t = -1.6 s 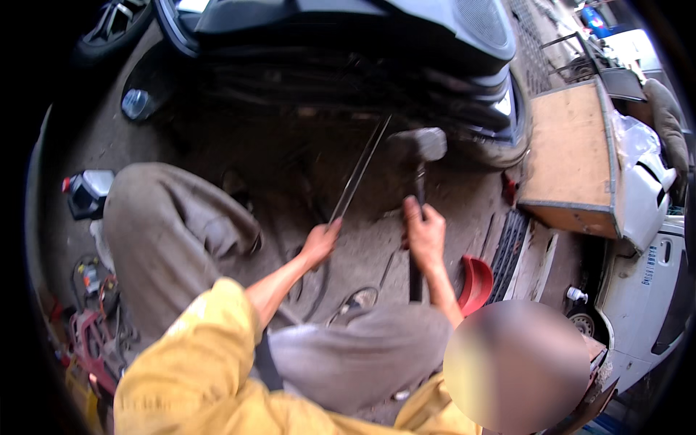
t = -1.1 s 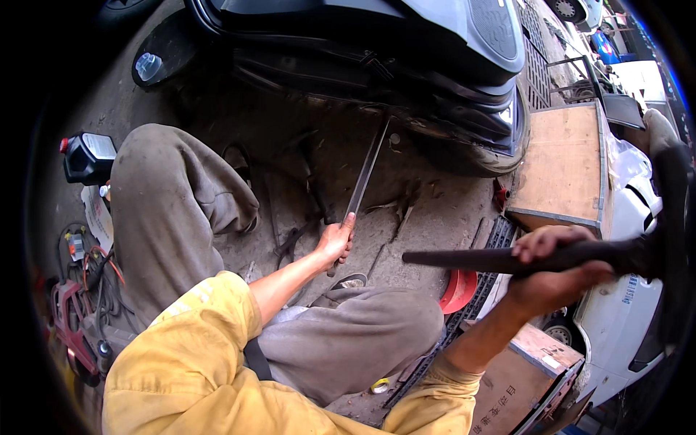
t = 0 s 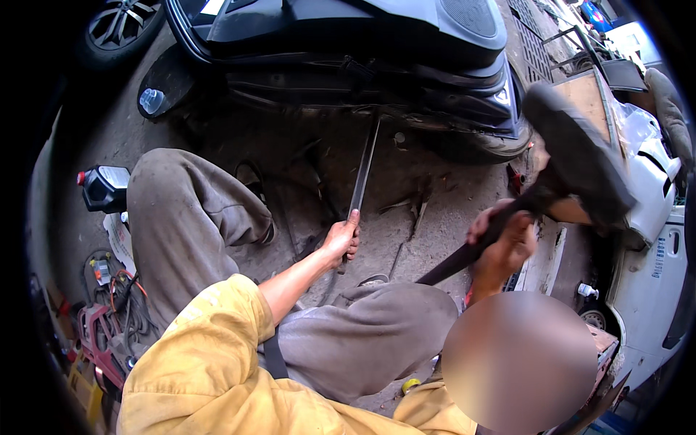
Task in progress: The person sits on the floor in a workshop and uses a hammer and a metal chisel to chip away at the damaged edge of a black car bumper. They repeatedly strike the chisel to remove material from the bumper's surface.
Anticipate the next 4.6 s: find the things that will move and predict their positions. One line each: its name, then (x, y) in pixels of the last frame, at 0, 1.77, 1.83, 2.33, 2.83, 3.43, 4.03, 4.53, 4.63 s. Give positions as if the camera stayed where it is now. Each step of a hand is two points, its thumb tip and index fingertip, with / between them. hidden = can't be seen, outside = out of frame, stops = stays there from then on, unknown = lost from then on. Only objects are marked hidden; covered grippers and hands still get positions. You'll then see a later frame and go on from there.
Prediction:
sledgehammer with black handle: (538, 196) (392, 267) stops
long flat metal chisel bar: (359, 190) (308, 195) (308, 195) (308, 195) (308, 195) (308, 195) (300, 197) (307, 198) (312, 198)
left hand: (356, 209)/(354, 235) (323, 159)/(320, 162) (341, 118)/(348, 117) (355, 87)/(354, 82) (361, 90)/(360, 83) (336, 117)/(338, 119) (292, 187)/(285, 187) (296, 190)/(289, 196) (301, 191)/(293, 199)
right hand: (526, 216)/(494, 212) (376, 274)/(366, 288) (377, 275)/(366, 289) (376, 280)/(364, 294) (375, 280)/(364, 294) (376, 278)/(366, 291) stops

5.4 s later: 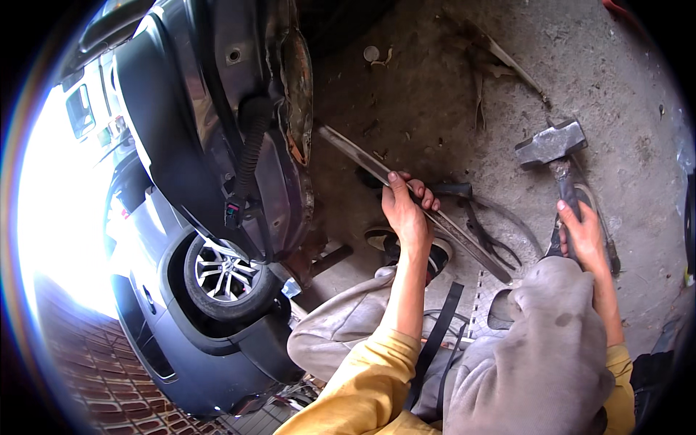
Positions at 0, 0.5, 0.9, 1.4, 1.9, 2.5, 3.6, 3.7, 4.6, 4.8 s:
sledgehammer with black handle: (562, 173) (561, 172) (559, 171) (568, 179) (568, 179) (568, 179) (568, 179) (568, 179) (559, 194) (567, 183)
long flat metal chisel bar: (416, 201) (415, 213) (415, 198) (424, 172) (414, 167) (412, 164) (404, 172) (402, 177) (421, 153) (421, 129)
left hand: (390, 173)/(408, 178) (384, 189)/(404, 194) (363, 167)/(386, 170) (343, 144)/(366, 134) (354, 121)/(377, 137) (351, 113)/(374, 128) (395, 136)/(400, 163) (392, 138)/(399, 163) (415, 109)/(428, 131) (424, 100)/(441, 123)

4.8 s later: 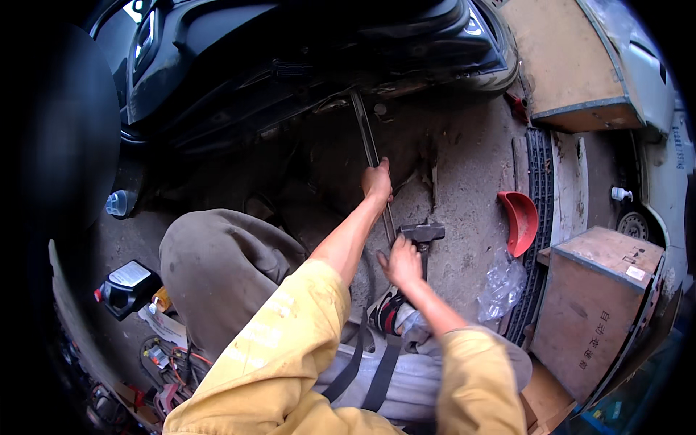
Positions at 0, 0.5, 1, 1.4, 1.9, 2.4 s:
long flat metal chisel bar: (375, 169) (373, 176) (344, 175) (350, 174) (329, 181) (292, 173)
left hand: (385, 157)/(384, 175) (390, 207)/(380, 227) (359, 201)/(351, 215) (368, 188)/(358, 208) (348, 200)/(336, 219) (301, 206)/(296, 219)
right hand: (380, 254)/(404, 238) (376, 253)/(377, 256) (336, 238)/(339, 247) (356, 239)/(354, 240) (324, 244)/(323, 250) (267, 243)/(263, 251)

